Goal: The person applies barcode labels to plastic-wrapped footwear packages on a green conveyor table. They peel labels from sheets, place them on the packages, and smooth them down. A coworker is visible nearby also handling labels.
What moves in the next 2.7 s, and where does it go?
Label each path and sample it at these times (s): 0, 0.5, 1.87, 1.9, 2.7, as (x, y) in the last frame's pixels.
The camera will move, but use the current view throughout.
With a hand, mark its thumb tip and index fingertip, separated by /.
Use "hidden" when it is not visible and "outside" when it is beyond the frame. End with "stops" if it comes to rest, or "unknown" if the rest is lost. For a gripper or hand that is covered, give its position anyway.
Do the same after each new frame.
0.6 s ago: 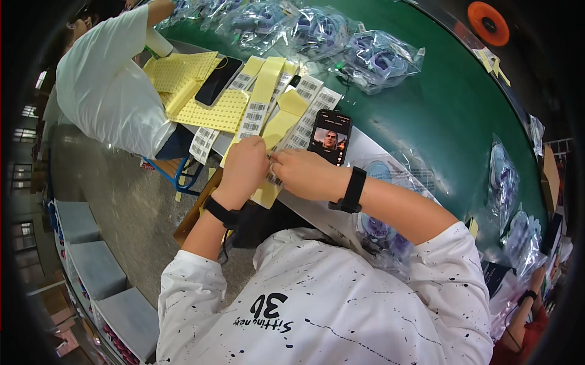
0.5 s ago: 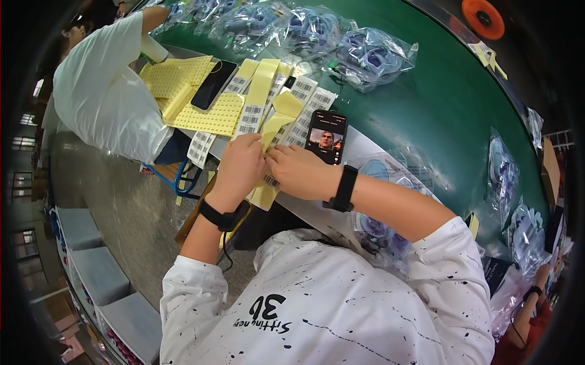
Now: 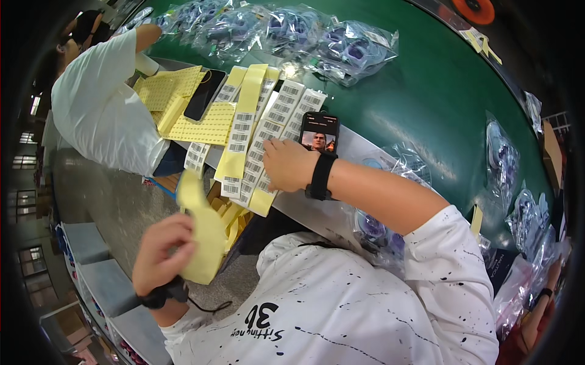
yellow barcode label backing strip: (206, 233) (333, 93) (388, 162) (386, 162) (382, 159)
left hand: (189, 230)/(188, 231) (347, 147)/(355, 127) (402, 217)/(407, 205) (402, 217)/(408, 204) (394, 213)/(397, 197)
right hand: (271, 184)/(275, 159) (372, 165)/(346, 166) (416, 214)/(419, 210) stops

